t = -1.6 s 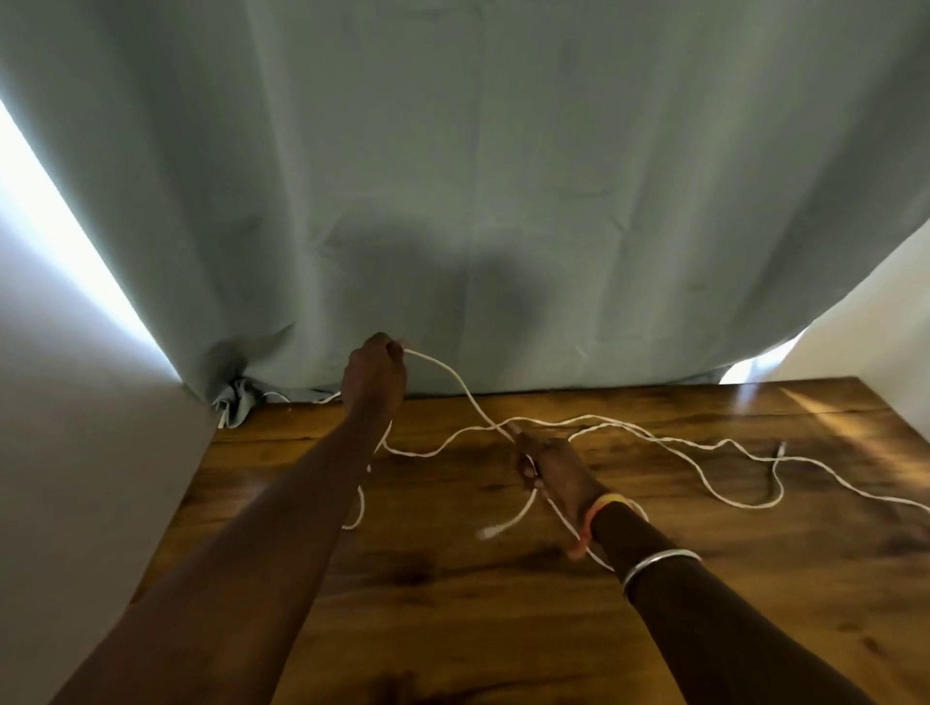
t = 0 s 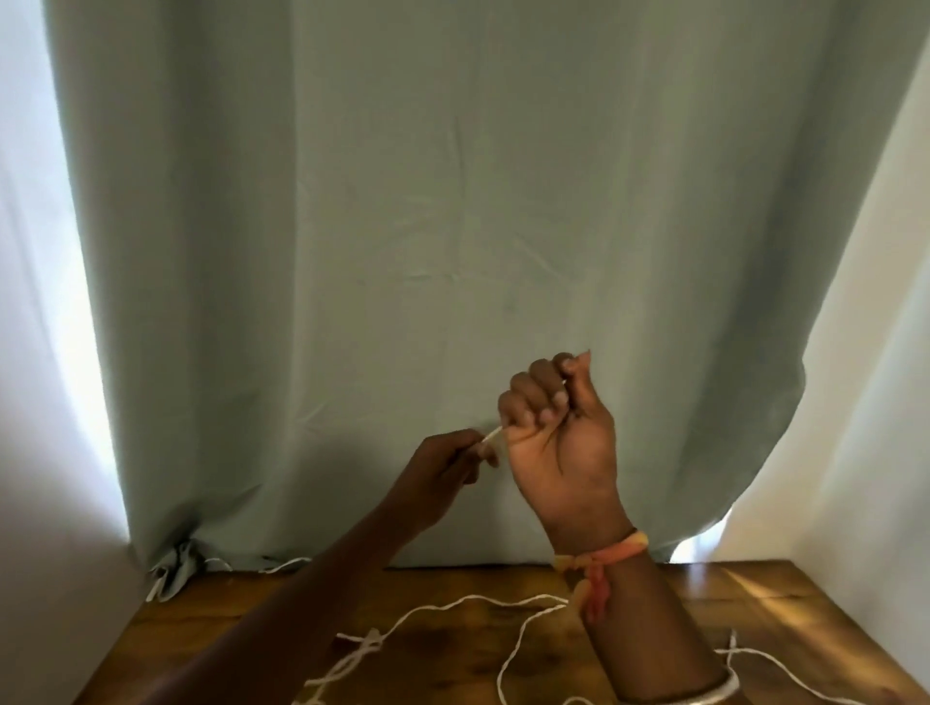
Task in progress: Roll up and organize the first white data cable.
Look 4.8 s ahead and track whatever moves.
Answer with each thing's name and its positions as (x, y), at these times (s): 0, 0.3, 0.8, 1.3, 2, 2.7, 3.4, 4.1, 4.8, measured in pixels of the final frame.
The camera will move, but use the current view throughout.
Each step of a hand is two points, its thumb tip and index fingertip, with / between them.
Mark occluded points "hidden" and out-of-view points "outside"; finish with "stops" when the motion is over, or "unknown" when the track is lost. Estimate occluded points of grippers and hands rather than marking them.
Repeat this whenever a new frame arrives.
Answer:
thick white data cable: (487, 438) (523, 444) (504, 461) (475, 431) (489, 462) (475, 445) (496, 478) (468, 430) (557, 431)
left hand: (488, 446)/(485, 475) (510, 458)/(515, 472) (489, 437)/(495, 437) (481, 422)/(473, 448) (473, 448)/(482, 447) (465, 446)/(484, 448) (488, 480)/(495, 478) (467, 417)/(474, 434) (484, 504)/(491, 505)
right hand: (577, 354)/(563, 372) (622, 334)/(594, 340) (509, 449)/(512, 500) (520, 373)/(511, 406) (526, 393)/(519, 430) (516, 367)/(514, 401) (512, 386)/(498, 432) (503, 385)/(491, 428) (611, 318)/(580, 332)

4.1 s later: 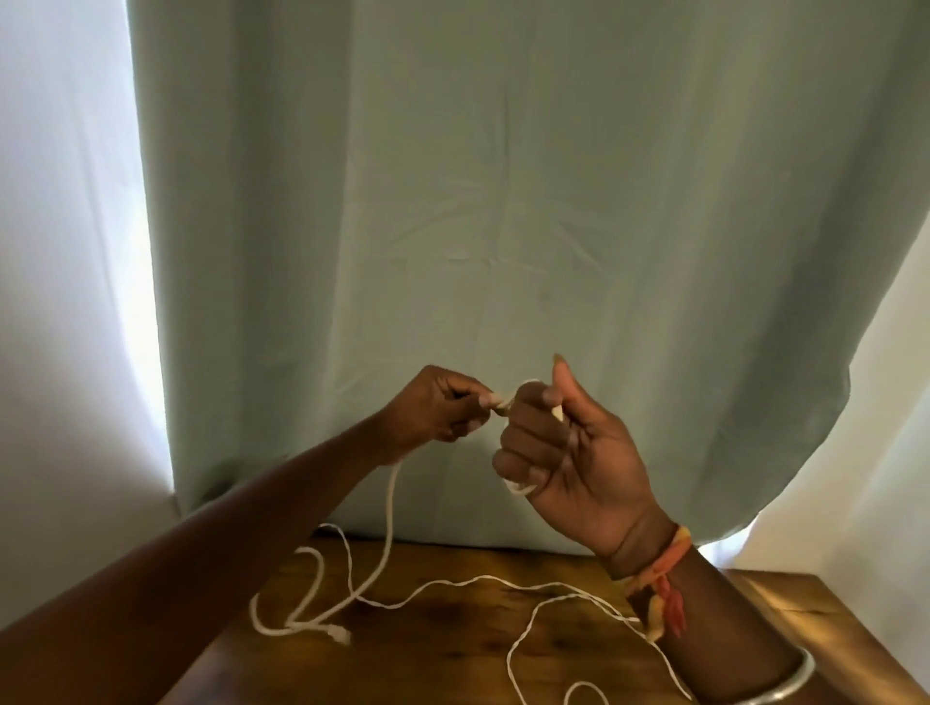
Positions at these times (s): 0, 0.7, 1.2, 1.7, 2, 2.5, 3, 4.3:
thick white data cable: (503, 407) (588, 416) (520, 481) (525, 433) (575, 390) (513, 480) (531, 458) (609, 397)
left hand: (499, 398)/(504, 415) (509, 483)/(515, 485) (491, 416)/(498, 417) (514, 424)/(510, 446) (533, 477)/(548, 475) (470, 453)/(471, 457) (489, 447)/(499, 437) (429, 409)/(441, 420)
right hand: (539, 367)/(527, 406) (649, 310)/(617, 322) (507, 432)/(493, 498) (567, 339)/(543, 366) (615, 325)/(578, 338) (494, 444)/(501, 501) (522, 416)/(524, 481) (663, 319)/(656, 343)

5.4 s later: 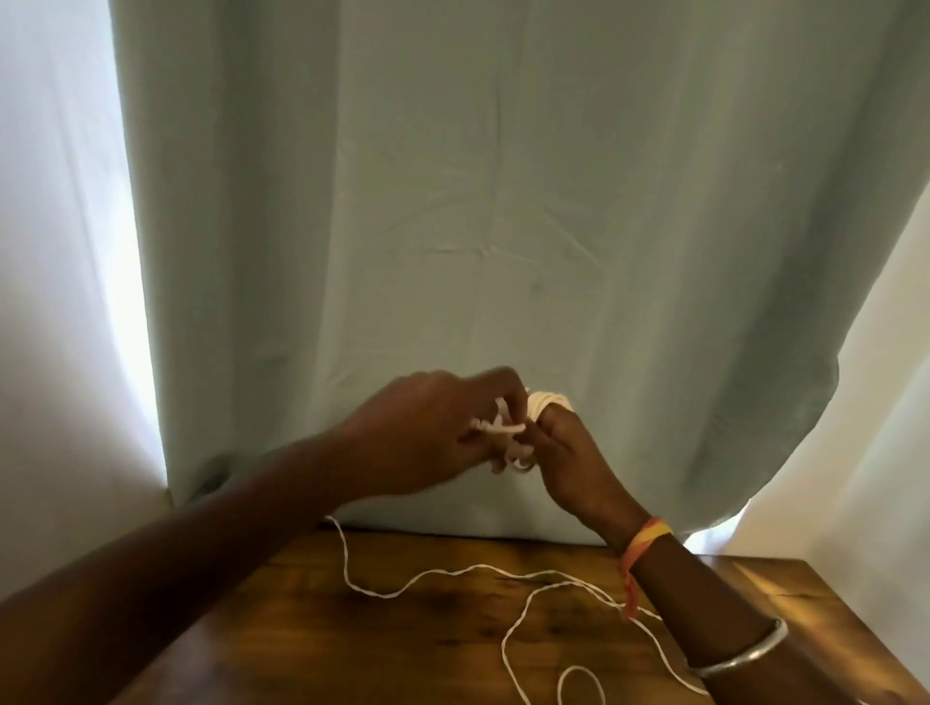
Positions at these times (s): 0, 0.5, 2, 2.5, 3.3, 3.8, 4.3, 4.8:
thick white data cable: (535, 417) (473, 453) (512, 442) (523, 439) (538, 447) (546, 451) (550, 455) (532, 456)
left hand: (523, 446)/(525, 414) (487, 387)/(458, 387) (490, 437)/(511, 416) (495, 422)/(521, 427) (524, 457)/(531, 413) (517, 473)/(545, 441) (547, 459)/(558, 443) (480, 378)/(464, 370)
right hand: (515, 404)/(505, 445) (490, 404)/(467, 469) (506, 407)/(490, 436) (538, 375)/(515, 416) (546, 387)/(530, 405) (554, 390)/(541, 421) (536, 394)/(530, 409) (537, 392)/(524, 401)

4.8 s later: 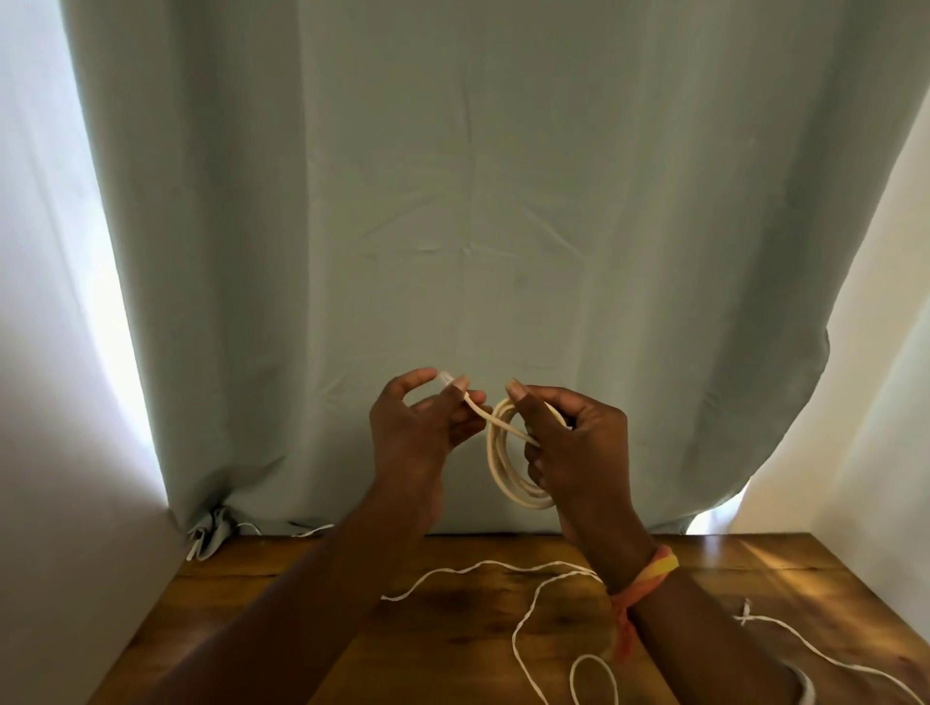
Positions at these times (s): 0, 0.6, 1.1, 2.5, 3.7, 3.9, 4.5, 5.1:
thick white data cable: (519, 451) (534, 455) (527, 459) (540, 429) (550, 437) (545, 439) (543, 445) (552, 451)
left hand: (462, 377)/(447, 369) (519, 417)/(545, 405) (504, 417)/(534, 427) (502, 378)/(464, 383) (537, 436)/(557, 439) (530, 448)/(553, 445) (544, 442)/(527, 424) (540, 456)/(543, 444)
right hand: (518, 386)/(506, 397) (532, 383)/(518, 401) (513, 398)/(510, 404) (555, 383)/(545, 381) (556, 375)/(551, 381) (551, 381)/(544, 387) (544, 389)/(537, 400) (539, 391)/(536, 404)

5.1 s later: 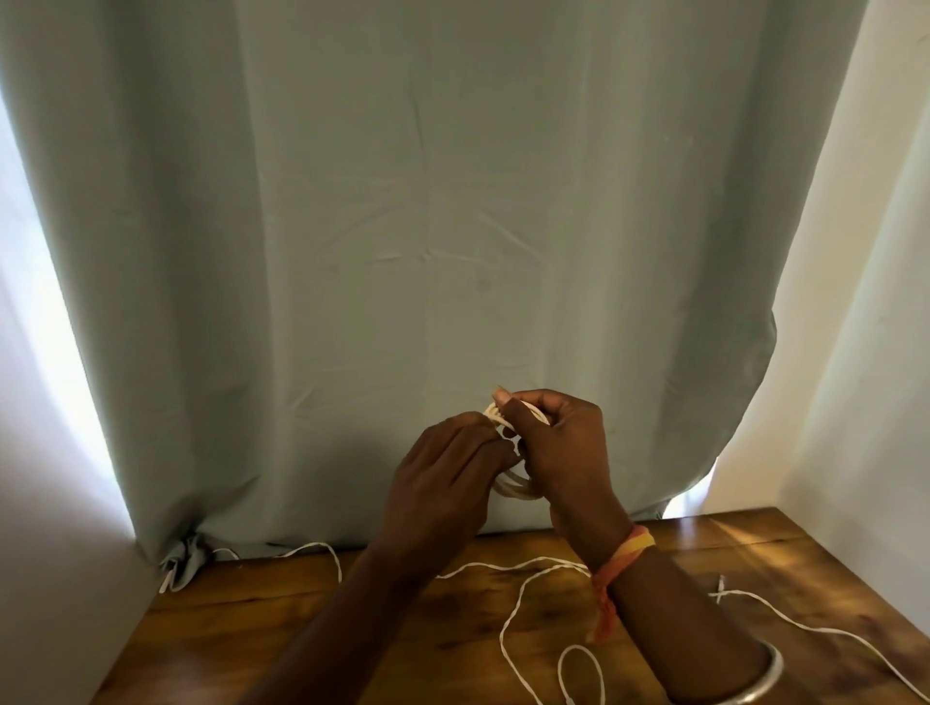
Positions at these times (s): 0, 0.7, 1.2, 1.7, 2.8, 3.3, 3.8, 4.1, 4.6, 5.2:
thick white data cable: (516, 448) (512, 428) (500, 434) (508, 449) (517, 483) (525, 670) outside outside outside outside
left hand: (505, 454)/(507, 442) (530, 477)/(535, 461) (537, 497)/(544, 473) (490, 428)/(495, 427) (514, 483)/(520, 452) (515, 655)/(498, 606) outside outside outside outside
right hand: (500, 391)/(499, 403) (484, 403)/(489, 405) (480, 396)/(486, 406) (501, 388)/(499, 400) (532, 423)/(513, 439) (521, 643)/(512, 613) outside outside outside outside

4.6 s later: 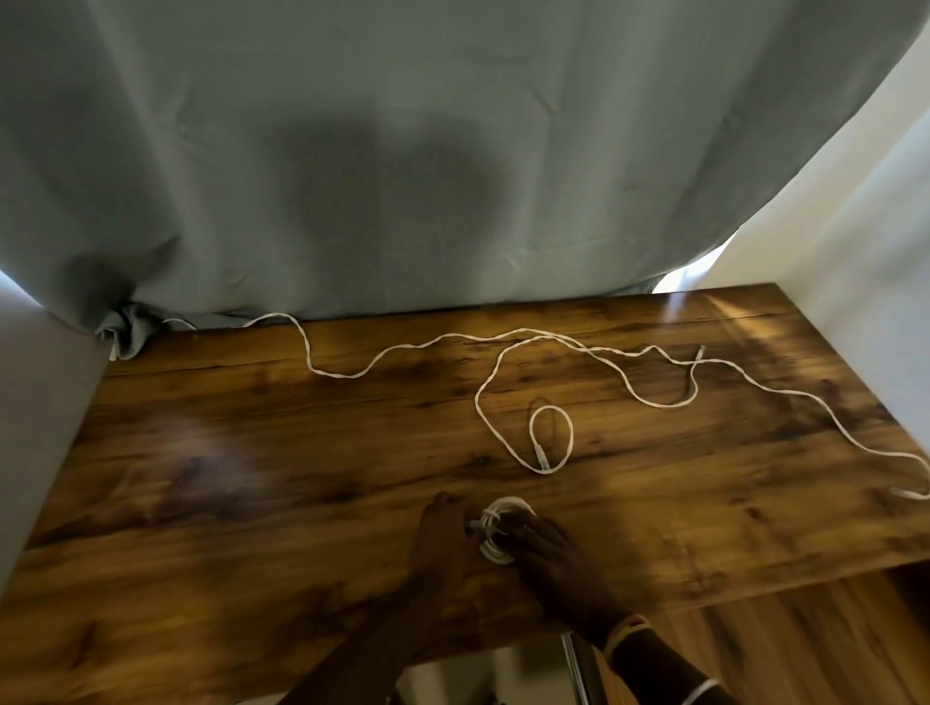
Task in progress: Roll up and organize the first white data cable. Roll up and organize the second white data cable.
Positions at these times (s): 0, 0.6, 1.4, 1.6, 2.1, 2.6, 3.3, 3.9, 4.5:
thick white data cable: (504, 529) (511, 531) (511, 548) (511, 548) (512, 550) (516, 542) (516, 542) hidden hidden
thin kinked white data cable: (593, 349) (593, 349) (593, 349) (593, 349) (593, 349) (593, 349) (596, 348) (532, 314) (559, 273)
left hand: (480, 524)/(472, 498) (497, 520)/(493, 508) (502, 536)/(494, 526) (501, 527)/(493, 521) (499, 524)/(493, 533) (512, 464)/(503, 447) (592, 301)/(572, 330) (653, 57)/(664, 77) outside
right hand: (517, 569)/(494, 531) (531, 532)/(523, 508) (530, 531)/(525, 520) (534, 528)/(530, 517) (536, 522)/(534, 517) (558, 440)/(579, 419) (657, 299)/(652, 288) (773, 112)/(740, 148) outside

